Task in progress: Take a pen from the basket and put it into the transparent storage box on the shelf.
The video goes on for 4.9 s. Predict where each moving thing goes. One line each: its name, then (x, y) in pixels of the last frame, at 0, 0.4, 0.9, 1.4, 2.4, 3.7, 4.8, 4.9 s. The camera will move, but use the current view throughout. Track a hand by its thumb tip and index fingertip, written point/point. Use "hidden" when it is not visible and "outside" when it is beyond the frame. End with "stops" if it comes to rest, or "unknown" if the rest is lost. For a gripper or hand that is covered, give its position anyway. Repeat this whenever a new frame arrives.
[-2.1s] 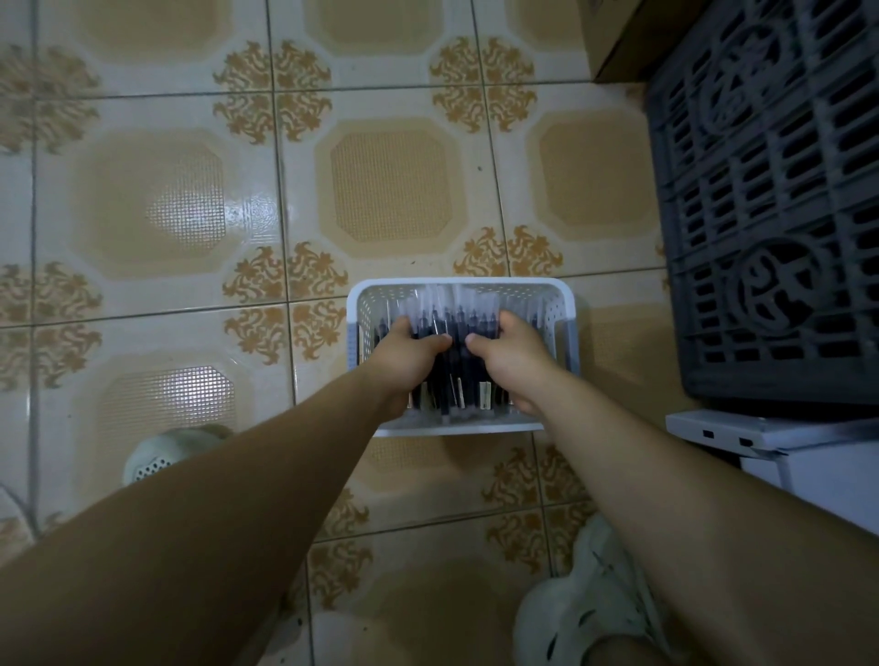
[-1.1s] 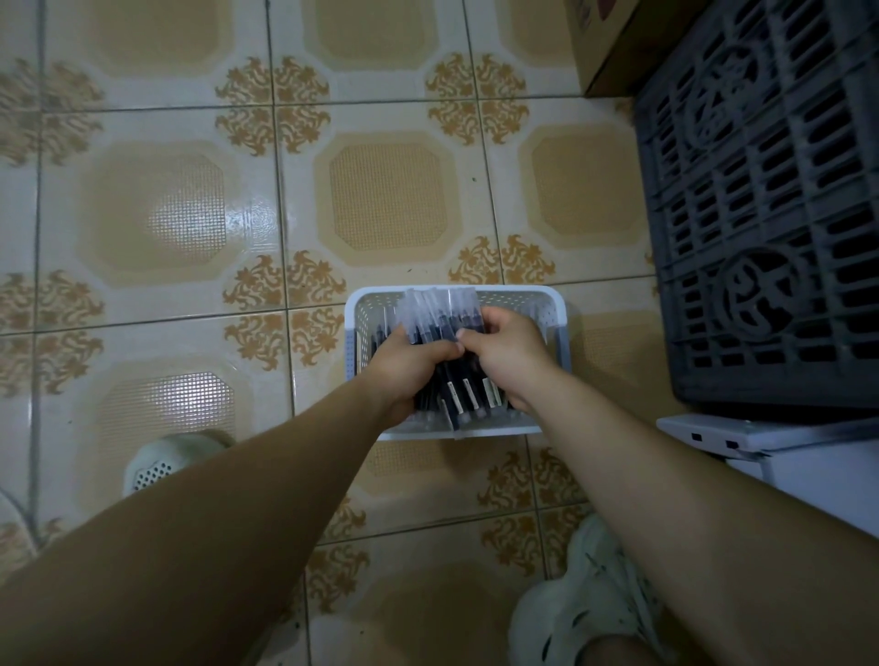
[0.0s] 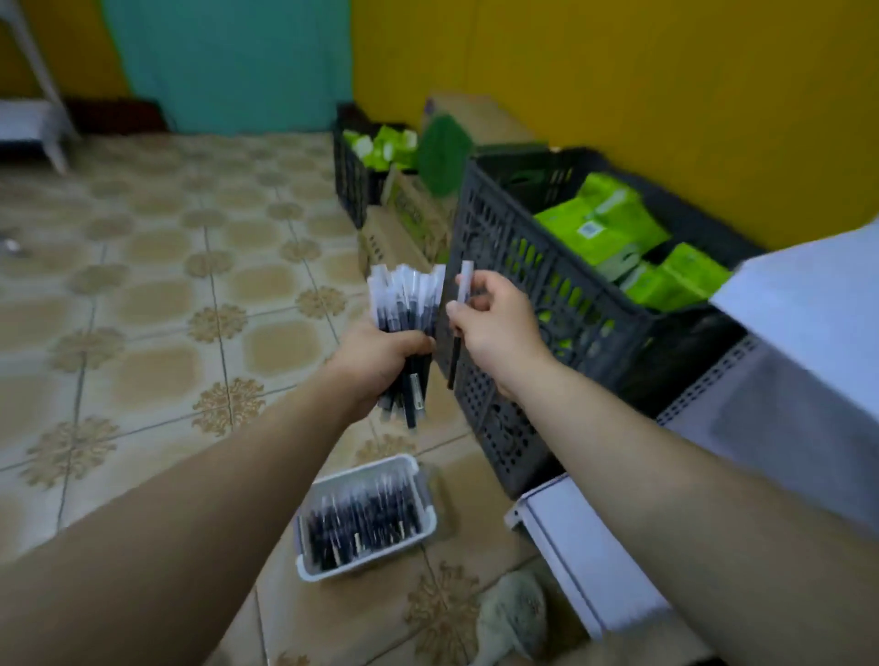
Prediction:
bunch of black pens: (405, 336) (737, 242) outside outside outside outside outside outside
black pen with clear cap: (459, 321) (856, 235) hidden outside outside hidden hidden hidden
left hand: (431, 347)/(432, 334) (795, 262)/(805, 205) outside outside outside outside outside outside
right hand: (448, 302)/(450, 285) outside unknown

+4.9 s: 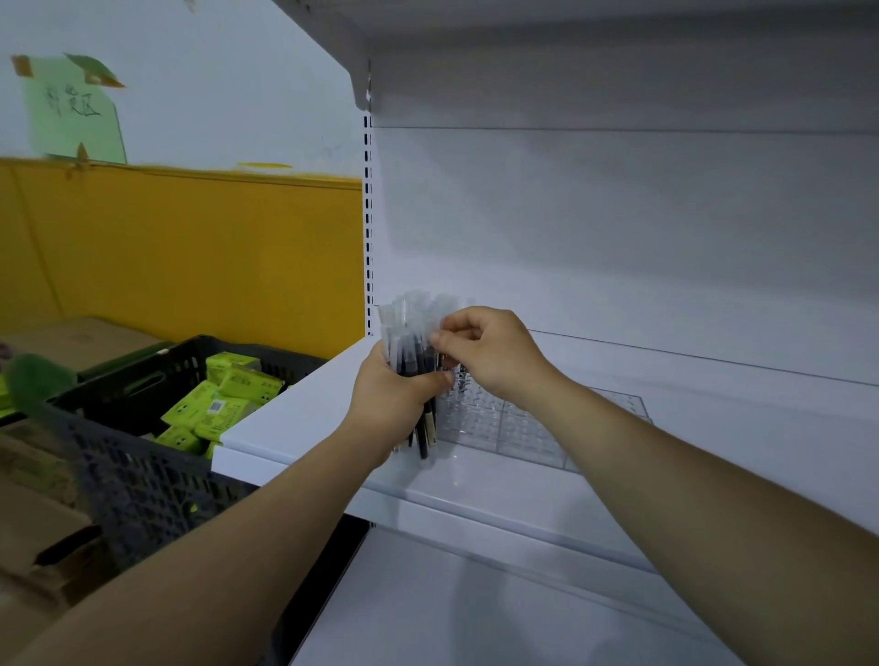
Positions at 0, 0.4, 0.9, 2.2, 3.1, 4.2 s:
bunch of black pens: (412, 376) (402, 368) (393, 376) (386, 378) (394, 377) (387, 378)
black pen with clear cap: hidden hidden hidden (482, 320) (464, 345) hidden
left hand: (450, 373)/(444, 337) (424, 360)/(424, 343) (420, 366)/(418, 355) (409, 366)/(412, 360) (422, 368)/(420, 347) (407, 368)/(412, 347)
right hand: (426, 332)/(433, 329) (484, 285)/(485, 291) (475, 301)/(476, 305) (490, 274)/(494, 282) (471, 301)/(472, 320) (482, 279)/(475, 278)

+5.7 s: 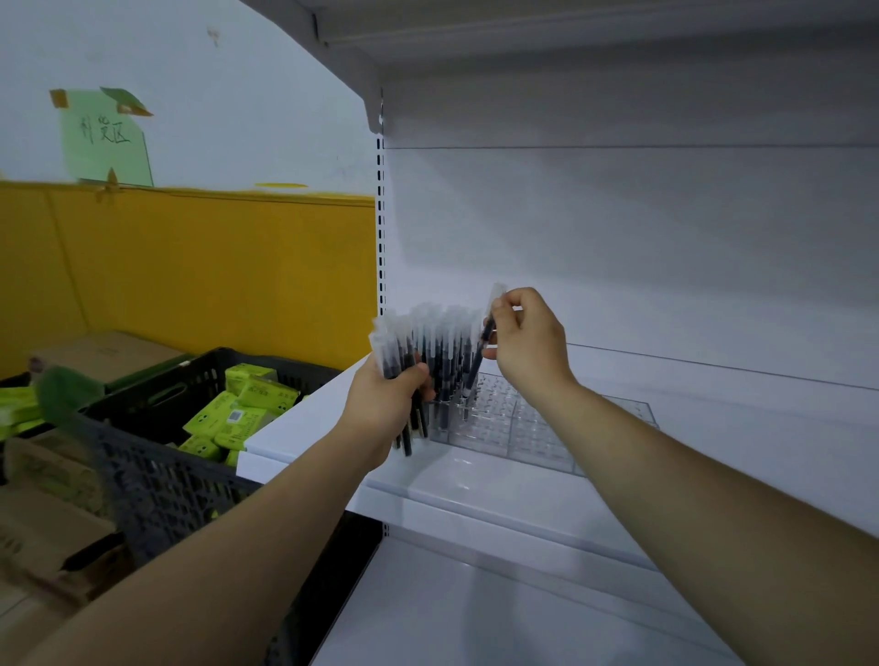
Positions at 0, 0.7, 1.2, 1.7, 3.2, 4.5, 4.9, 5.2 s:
bunch of black pens: (400, 379) (410, 383) (422, 386) (389, 377) (420, 385) (426, 384) (421, 382) (416, 391)
black pen with clear cap: (485, 338) (465, 372) hidden hidden hidden hidden hidden hidden
black pen with clear cap: hidden hidden hidden hidden hidden (461, 362) (509, 331) (497, 342)
left hand: (418, 365)/(422, 361) (428, 379)/(437, 365) (443, 374)/(453, 354) (411, 364)/(416, 355) (444, 373)/(445, 368) (446, 367)/(456, 365) (439, 360)/(444, 370) (428, 369)/(433, 368)
right hand: (499, 297)/(494, 309) (467, 336)/(470, 345) (452, 330)/(447, 336) (479, 299)/(482, 308) (505, 299)/(498, 317) (488, 308)/(500, 347) (526, 282)/(515, 300) (509, 297)/(498, 315)

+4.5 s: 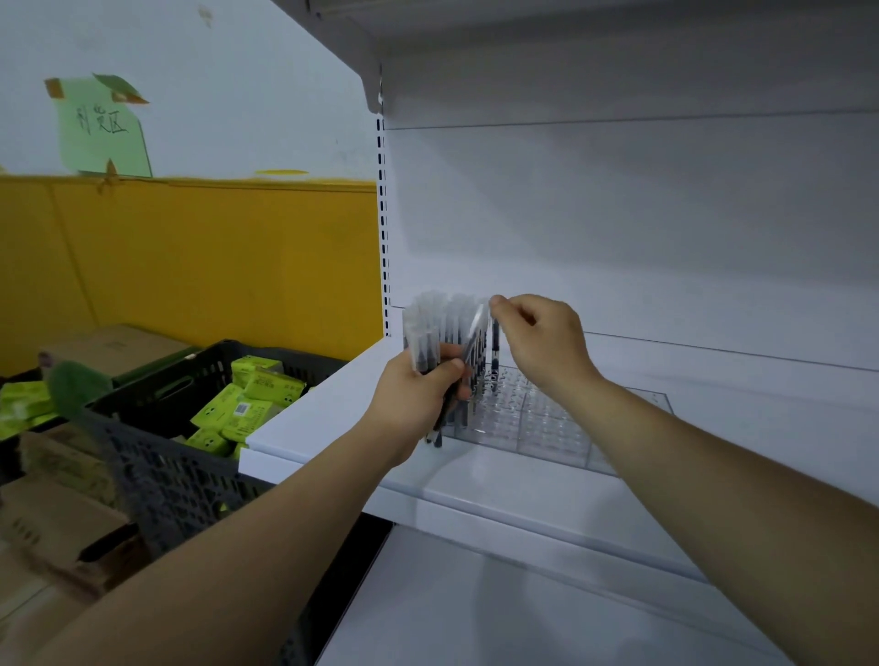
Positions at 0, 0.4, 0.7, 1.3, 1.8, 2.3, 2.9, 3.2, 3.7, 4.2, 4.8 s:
bunch of black pens: (431, 378) (426, 375) (421, 385) (426, 376) (425, 380) (421, 385) (416, 388) (432, 382) (418, 393) (417, 395) (427, 402)
black pen with clear cap: (467, 354) (518, 320) (506, 332) (494, 348) hidden hidden hidden hidden hidden hidden hidden
black pen with clear cap: hidden hidden hidden hidden (506, 321) (495, 349) (492, 357) hidden hidden hidden hidden
black pen with clear cap: hidden hidden hidden hidden hidden hidden hidden hidden (507, 338) (486, 368) hidden
left hand: (452, 359)/(462, 357) (445, 352)/(450, 362) (433, 361)/(438, 360) (438, 354)/(453, 362) (438, 354)/(454, 346) (430, 374)/(448, 369) (429, 362)/(436, 346) (452, 359)/(480, 353) (439, 371)/(431, 359) (435, 371)/(450, 356) (456, 367)/(471, 368)
right hand: (496, 297)/(508, 338) (536, 268)/(524, 287) (518, 284)/(506, 303) (502, 305)/(506, 306) (517, 269)/(512, 288) (499, 311)/(494, 317) (493, 319)/(499, 323) (457, 319)/(457, 327) (522, 286)/(514, 289) (481, 329)/(485, 333) (507, 287)/(509, 300)

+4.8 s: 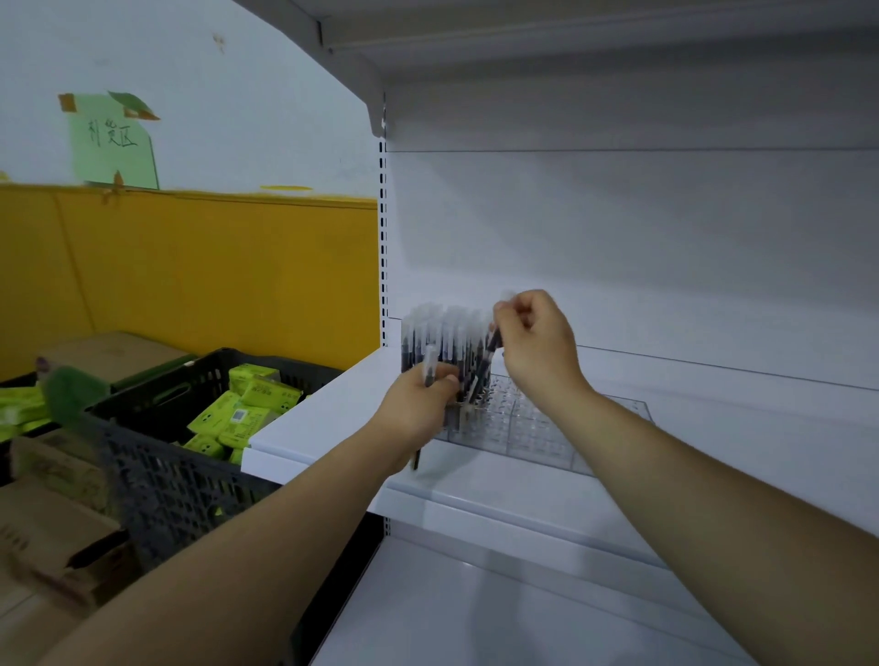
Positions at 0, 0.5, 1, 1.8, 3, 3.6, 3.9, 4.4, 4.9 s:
black pen with clear cap: hidden hidden hidden (490, 353) (484, 379) hidden hidden hidden hidden
left hand: (451, 373)/(464, 374) (420, 390)/(426, 385) (437, 380)/(439, 363) (447, 466)/(436, 444) (447, 463)/(434, 435) (337, 447)/(317, 403) (163, 524)/(130, 472) outside outside
right hand: (498, 300)/(500, 311) (486, 320)/(488, 326) (474, 339)/(486, 346) (499, 304)/(493, 316) (464, 337)/(487, 325) (347, 331)/(374, 293) (153, 412)/(194, 357) outside outside

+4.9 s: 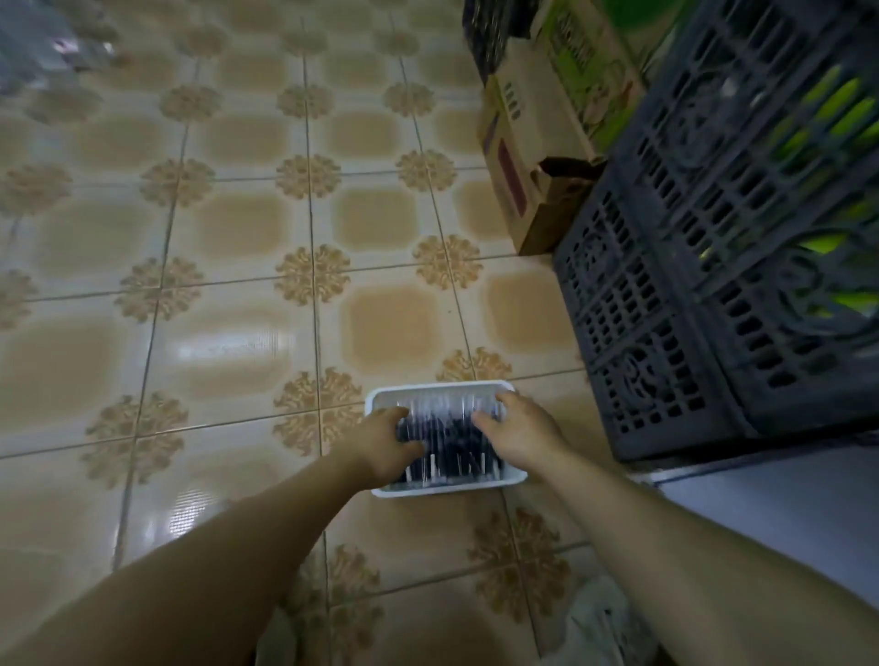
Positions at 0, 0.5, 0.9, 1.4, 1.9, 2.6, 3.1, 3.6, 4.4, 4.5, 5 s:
bunch of black pens: (448, 442) (448, 442) (448, 442) (444, 440) (439, 438) (435, 435) (429, 434) (433, 418) outside hidden hidden
black pen with clear cap: hidden hidden hidden hidden hidden hidden (460, 423) (475, 410) outside hidden hidden
left hand: (424, 440)/(401, 402) (436, 442)/(400, 414) (428, 435)/(402, 421) (435, 434)/(404, 425) (433, 420)/(427, 423) (439, 428)/(442, 419) (432, 417)/(440, 409) (450, 419)/(449, 399) outside unknown
right hand: (473, 410)/(498, 385) (462, 432)/(490, 401) (455, 435)/(473, 411) (461, 423)/(483, 402) (448, 418)/(458, 418) (444, 416)/(439, 410) (438, 413)/(437, 405) (447, 396)/(445, 394) unknown

